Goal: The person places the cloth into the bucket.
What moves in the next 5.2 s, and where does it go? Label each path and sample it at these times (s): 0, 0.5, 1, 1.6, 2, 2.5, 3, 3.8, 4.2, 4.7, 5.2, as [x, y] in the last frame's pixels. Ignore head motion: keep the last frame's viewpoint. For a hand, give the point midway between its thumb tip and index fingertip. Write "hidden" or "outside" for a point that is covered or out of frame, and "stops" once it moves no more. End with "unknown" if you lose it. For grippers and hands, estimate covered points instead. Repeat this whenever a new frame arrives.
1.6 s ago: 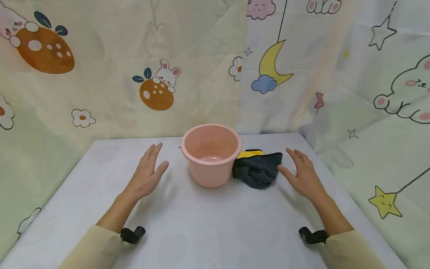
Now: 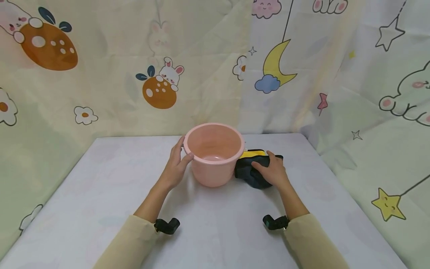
dark gray and yellow cloth: [255, 167] [251, 165] [250, 164] [252, 163] [259, 153] [265, 144] [267, 132] [240, 122] [219, 126] [209, 131] [208, 139]
right hand: [264, 157] [247, 158] [247, 165] [257, 160] [269, 152] [278, 144] [280, 131] [251, 122] [231, 125] [218, 129] [217, 136]

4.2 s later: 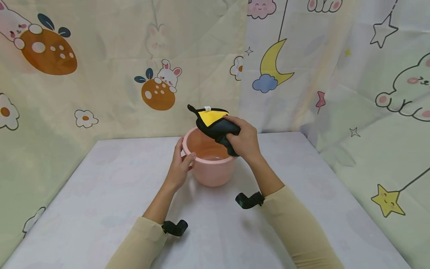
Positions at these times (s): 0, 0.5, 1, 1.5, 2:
dark gray and yellow cloth: [216, 126] [207, 131] [206, 139] [206, 145] [211, 155]
right hand: [228, 125] [216, 129] [215, 136] [212, 142] [214, 140]

